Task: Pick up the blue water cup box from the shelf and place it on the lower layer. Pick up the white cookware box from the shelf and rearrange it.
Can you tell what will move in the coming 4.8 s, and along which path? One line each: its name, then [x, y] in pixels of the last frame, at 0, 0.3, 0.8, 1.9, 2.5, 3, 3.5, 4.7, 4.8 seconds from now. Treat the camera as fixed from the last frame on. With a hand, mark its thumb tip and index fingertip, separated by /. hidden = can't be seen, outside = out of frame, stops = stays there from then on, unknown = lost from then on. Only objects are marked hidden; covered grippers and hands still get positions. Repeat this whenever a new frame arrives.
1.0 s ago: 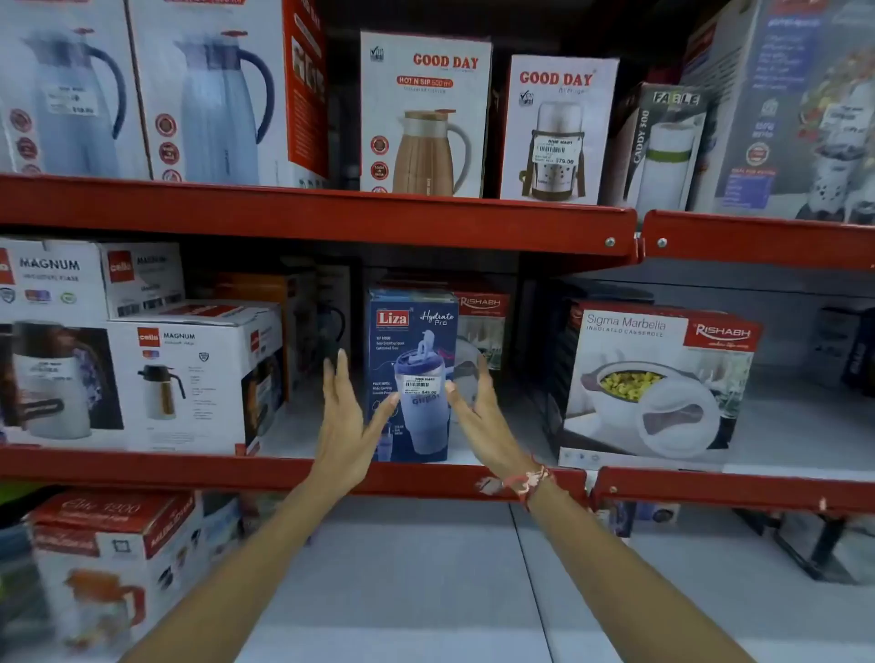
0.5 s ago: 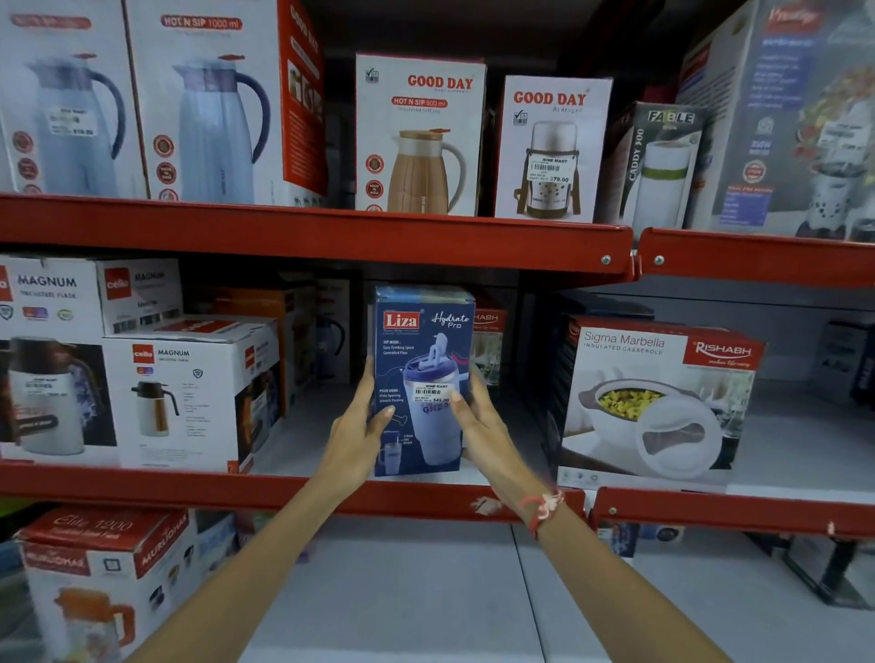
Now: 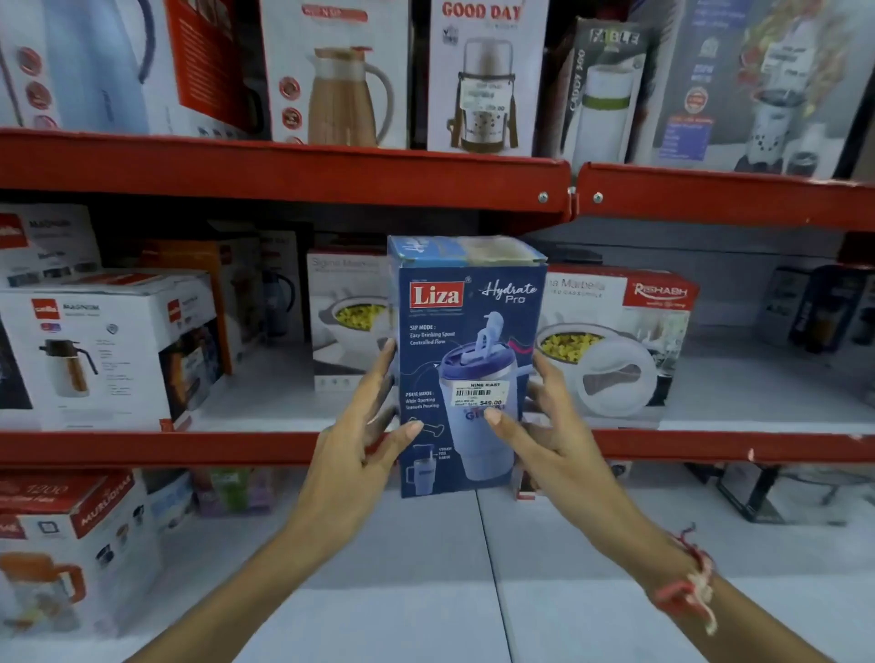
blue Liza water cup box: [465, 369] [532, 471] [499, 568] [490, 556] stops
white Rishabh casserole box: [612, 349] [612, 349] [612, 349] [612, 349] [612, 349] [598, 338] [583, 344] [382, 345] [384, 345]
left hand: [418, 419]/[392, 338] [480, 554]/[448, 455] [478, 628]/[445, 560] [486, 584]/[476, 553] [548, 359]/[489, 314] [535, 362]/[509, 320] [491, 371]/[479, 316] [316, 364]/[316, 334] [318, 365]/[318, 334]
right hand: [490, 411]/[515, 341] [551, 545]/[588, 467] [522, 618]/[537, 563] [575, 537]/[558, 523] [646, 334]/[702, 310] [646, 338]/[684, 297] [668, 338]/[676, 282] [447, 344]/[467, 309] [448, 343]/[468, 308]

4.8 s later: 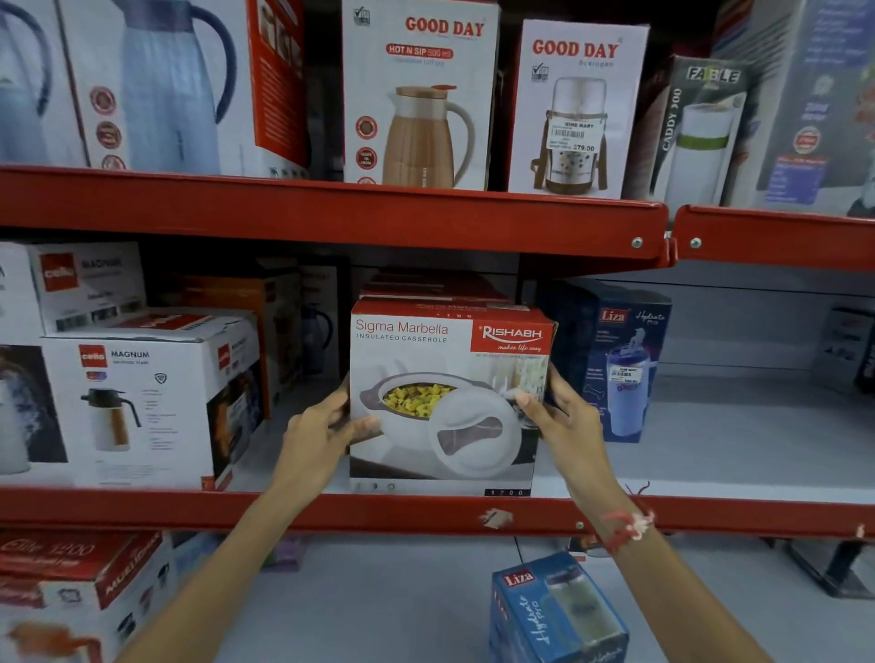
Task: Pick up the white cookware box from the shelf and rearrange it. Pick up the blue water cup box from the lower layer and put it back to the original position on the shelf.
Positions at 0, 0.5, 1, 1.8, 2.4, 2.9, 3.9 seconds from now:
blue Liza water cup box: [556, 621] [556, 621] [556, 621] outside [700, 620] [729, 482] [657, 405]
left hand: [379, 420]/[377, 384] [378, 420]/[365, 382] [425, 566]/[421, 537] outside/[549, 661] [679, 619]/[653, 565] [727, 471]/[697, 427] [642, 401]/[618, 375]
right hand: [519, 397]/[537, 357] [512, 397]/[533, 355] [633, 530]/[622, 516] outside/[611, 661] [803, 624]/[754, 549] [839, 476]/[797, 421] [709, 398]/[694, 378]

